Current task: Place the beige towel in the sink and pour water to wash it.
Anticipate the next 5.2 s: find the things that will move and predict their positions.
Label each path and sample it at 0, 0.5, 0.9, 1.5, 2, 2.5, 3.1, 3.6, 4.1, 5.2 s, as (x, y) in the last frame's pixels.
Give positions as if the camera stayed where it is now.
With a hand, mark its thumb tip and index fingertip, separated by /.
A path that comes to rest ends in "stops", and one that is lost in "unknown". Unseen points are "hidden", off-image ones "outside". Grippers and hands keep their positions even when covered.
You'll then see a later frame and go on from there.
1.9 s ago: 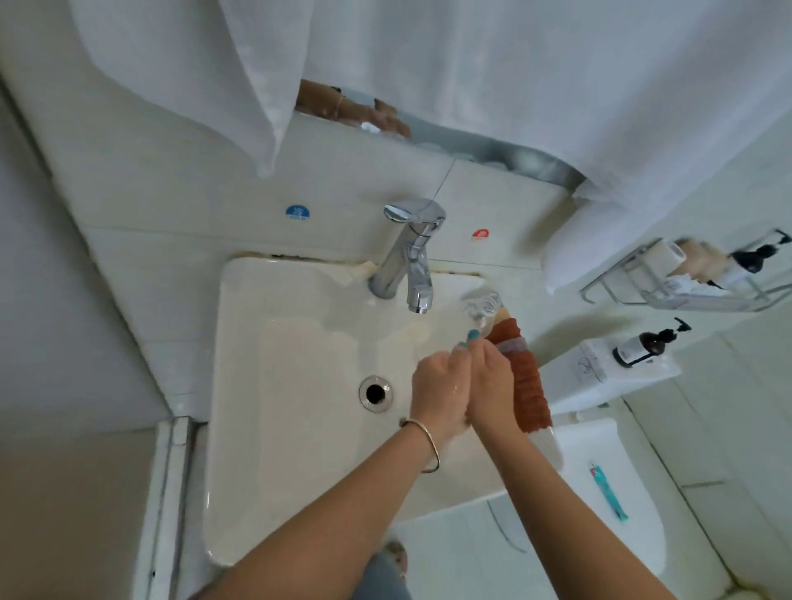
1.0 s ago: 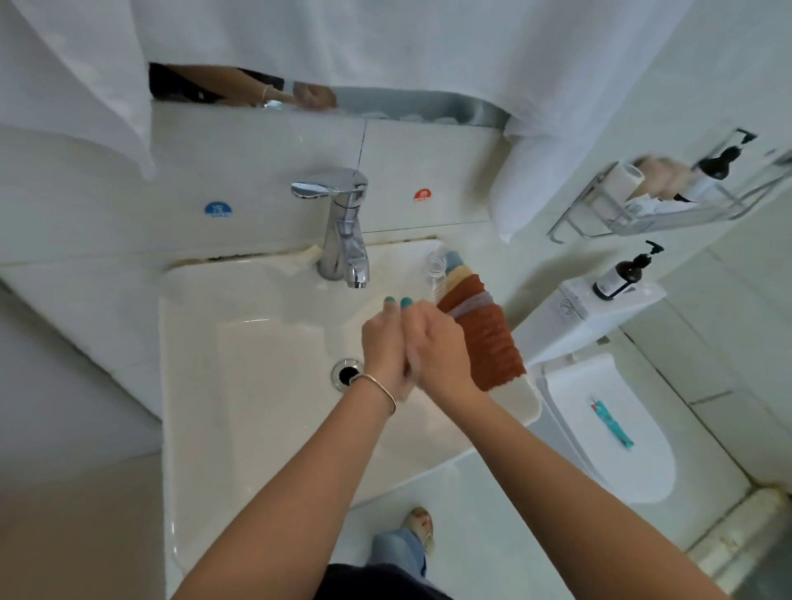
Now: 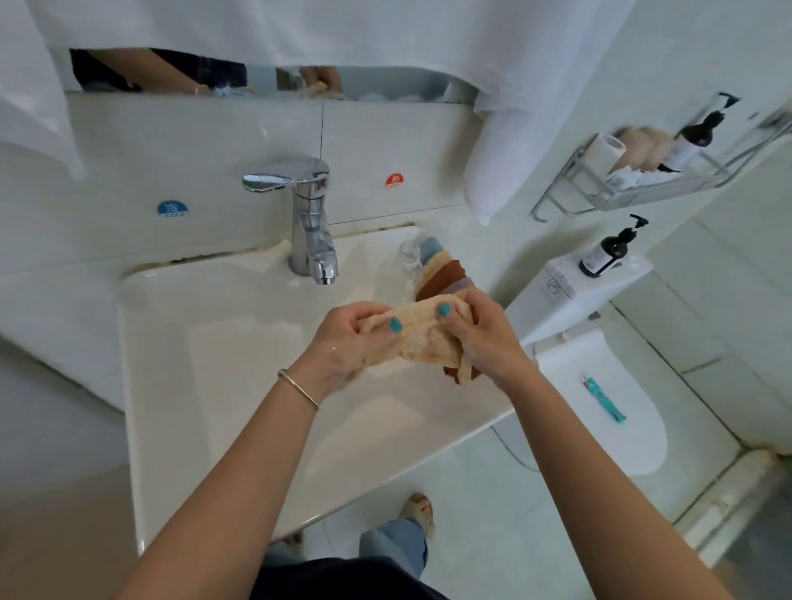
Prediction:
beige towel: (418, 334) (404, 320) (413, 292) (382, 284) (375, 273) (390, 371) (390, 380) (414, 315) (402, 302) (412, 361)
left hand: (398, 331)/(395, 321) (364, 290)/(372, 302) (389, 283)/(394, 316) (371, 276)/(382, 302) (367, 270)/(375, 290) (376, 284)/(384, 294) (376, 291)/(382, 310) (389, 272)/(388, 302) (378, 270)/(393, 301) (390, 287)/(395, 311)
right hand: (433, 306)/(442, 313) (431, 297)/(425, 301) (396, 288)/(403, 312) (379, 286)/(388, 312) (377, 280)/(378, 304) (378, 292)/(384, 310) (379, 298)/(387, 309) (439, 264)/(433, 294) (389, 291)/(388, 319) (402, 287)/(404, 313)

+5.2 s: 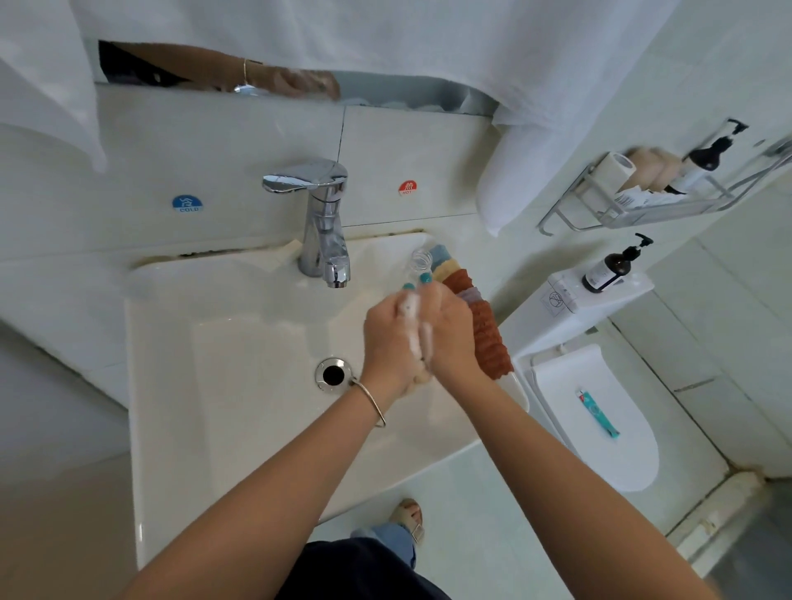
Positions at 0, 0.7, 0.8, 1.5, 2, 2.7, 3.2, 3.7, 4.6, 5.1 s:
beige towel: (420, 369) (425, 334) (419, 324) (391, 320) (398, 368) (397, 358) (331, 380) (332, 375) (341, 377) (341, 376)
left hand: (401, 294)/(406, 319) (413, 292)/(390, 324) (398, 284)/(385, 314) (388, 280)/(401, 316) (391, 271)/(402, 304) (366, 342)/(366, 318) (309, 378)/(322, 345) (302, 384)/(319, 341) (322, 402)/(307, 347) (320, 402)/(306, 346)
right hand: (412, 295)/(413, 320) (444, 291)/(451, 309) (446, 291)/(444, 305) (400, 300)/(407, 327) (400, 298)/(402, 319) (439, 332)/(434, 320) (368, 384)/(362, 355) (369, 376)/(366, 350) (275, 212)/(260, 170) (275, 202)/(262, 171)

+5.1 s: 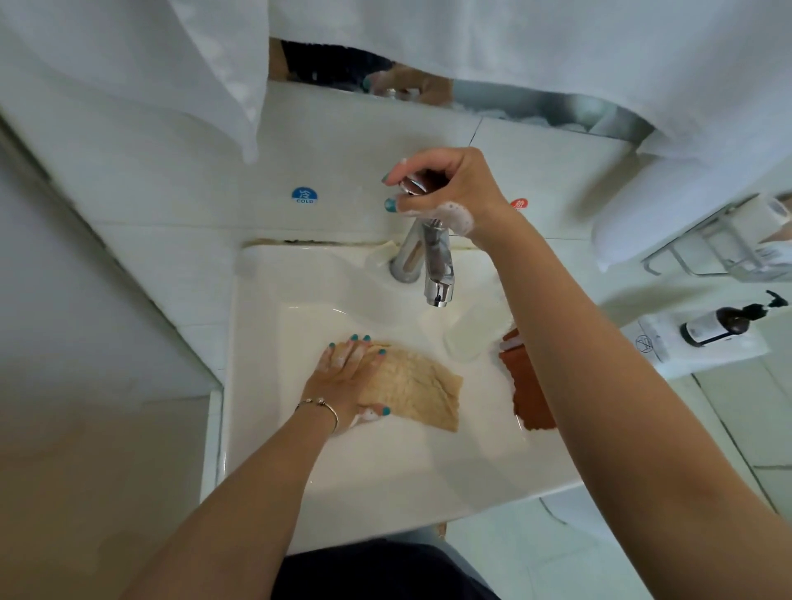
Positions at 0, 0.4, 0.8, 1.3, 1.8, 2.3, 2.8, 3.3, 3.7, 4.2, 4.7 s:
beige towel: (410, 385) (410, 385) (411, 386) (413, 389) (372, 390) (416, 405) (402, 407) (400, 412) (405, 371) (413, 379) (422, 386)
chrome faucet handle: (423, 184) (427, 181) (426, 179) (446, 197) stops
left hand: (386, 407)/(380, 347) (386, 407)/(380, 346) (386, 405)/(380, 347) (385, 408)/(375, 355) (346, 404)/(348, 362) (394, 424)/(384, 371) (379, 427)/(370, 368) (385, 411)/(372, 393) (418, 375)/(393, 349) (402, 320)/(408, 346) (425, 318)/(424, 345)
right hand: (395, 211)/(392, 180) (396, 209)/(394, 177) (397, 209)/(392, 172) (435, 347)/(448, 318) (378, 404)/(398, 362) (433, 424)/(453, 380) (422, 429)/(441, 382) (421, 412)/(422, 401) (411, 363)/(423, 353) (413, 336)/(419, 348) (437, 326)/(429, 342)

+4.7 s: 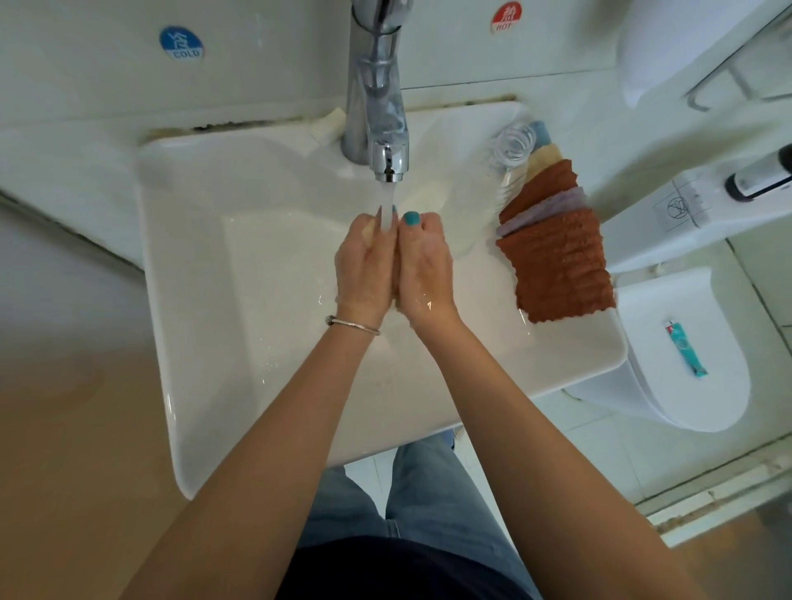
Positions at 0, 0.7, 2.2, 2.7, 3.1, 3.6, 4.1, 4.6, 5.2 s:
beige towel: (396, 291) (359, 253) hidden (389, 258) (367, 261) (405, 259) (413, 265) (386, 235) (377, 248)
left hand: (390, 205)/(393, 241) (363, 233)/(346, 245) (364, 194)/(382, 241) (383, 227)/(363, 232) (344, 219)/(346, 251) (386, 205)/(393, 211) (413, 210)/(397, 243) (375, 208)/(378, 220) (362, 184)/(376, 229)
right hand: (405, 213)/(399, 236) (385, 237)/(380, 265) (395, 203)/(390, 245) (394, 235)/(414, 220) (372, 234)/(379, 225) (413, 245)/(418, 230) (427, 229)/(412, 229) (392, 239)/(390, 233) (371, 198)/(372, 234)

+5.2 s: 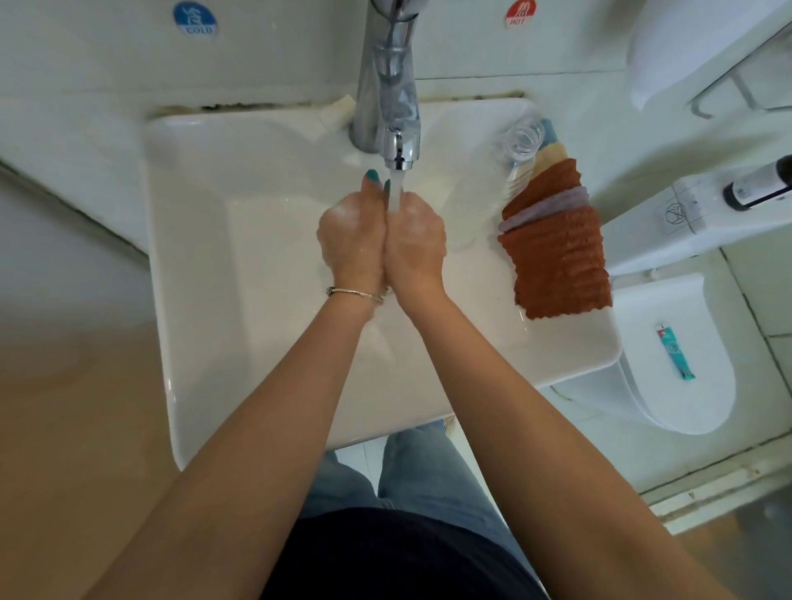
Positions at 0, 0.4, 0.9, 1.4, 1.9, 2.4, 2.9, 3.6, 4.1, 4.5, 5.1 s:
beige towel: (381, 237) (375, 245) (387, 247) (379, 253) (400, 246) (399, 217) (392, 223) (383, 232) (395, 244) (404, 250) (394, 239)
left hand: (370, 172)/(382, 218) (386, 214)/(382, 212) (394, 231)/(368, 209) (375, 223)/(362, 201) (415, 210)/(399, 206) (357, 185)/(382, 210) (371, 168)/(377, 215) (369, 200)/(370, 202) (386, 199)/(368, 211) (390, 198)/(384, 204) (381, 186)/(378, 201)
right hand: (377, 187)/(376, 223) (393, 191)/(404, 192) (412, 222)/(420, 213) (389, 220)/(400, 230) (408, 207)/(418, 192) (384, 205)/(395, 193) (384, 205)/(375, 220) (400, 237)/(393, 239) (406, 215)/(412, 223) (421, 217)/(419, 203) (400, 200)/(399, 208)

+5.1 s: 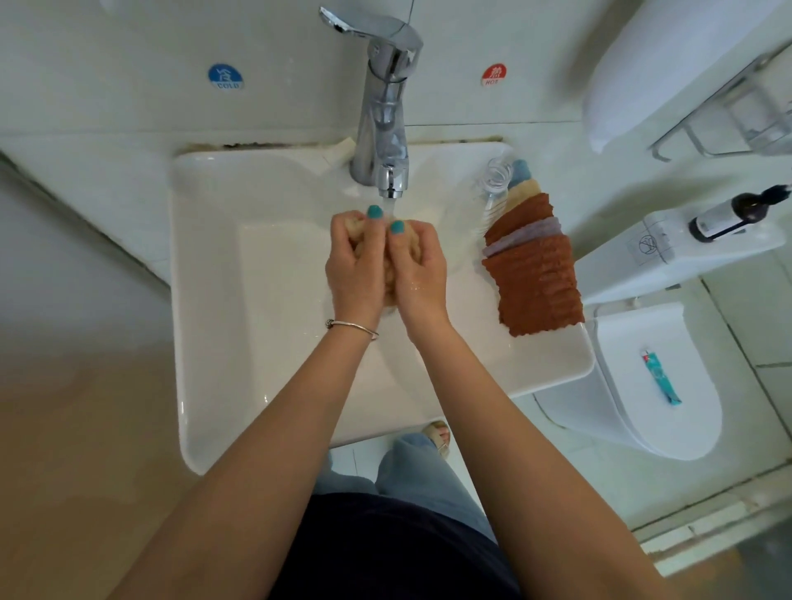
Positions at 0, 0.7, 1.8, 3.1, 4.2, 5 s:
beige towel: (386, 257) hidden (401, 264) (381, 255) (371, 235) (371, 258)
left hand: (376, 211)/(373, 225) (356, 198)/(371, 239) (394, 246)/(395, 253) (371, 225)/(372, 232) (355, 213)/(359, 231) (360, 229)/(364, 233)
right hand: (392, 224)/(392, 231) (369, 202)/(378, 245) (408, 248)/(413, 230) (388, 229)/(384, 231) (380, 216)/(397, 229) (382, 230)/(381, 223)

